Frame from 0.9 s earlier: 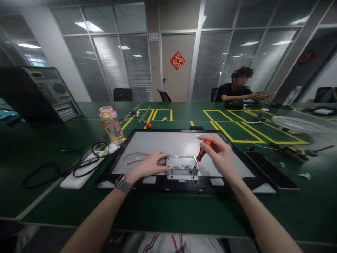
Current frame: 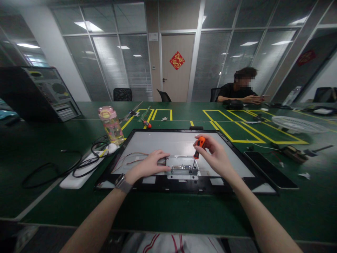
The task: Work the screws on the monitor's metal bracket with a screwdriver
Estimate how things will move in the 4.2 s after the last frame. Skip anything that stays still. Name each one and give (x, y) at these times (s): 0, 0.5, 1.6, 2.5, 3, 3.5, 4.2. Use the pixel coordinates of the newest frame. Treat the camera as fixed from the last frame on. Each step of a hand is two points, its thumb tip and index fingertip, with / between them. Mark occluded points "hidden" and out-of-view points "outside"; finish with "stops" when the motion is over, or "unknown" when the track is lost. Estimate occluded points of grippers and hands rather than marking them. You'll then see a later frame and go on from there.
orange and black screwdriver: (198, 150) (198, 150) (189, 153) (182, 151) (184, 152) stops
right hand: (188, 151)/(187, 143) (188, 152)/(188, 144) (184, 151)/(186, 148) (176, 150)/(172, 142) (181, 150)/(177, 142) (182, 149)/(177, 142) (180, 152)/(177, 144)

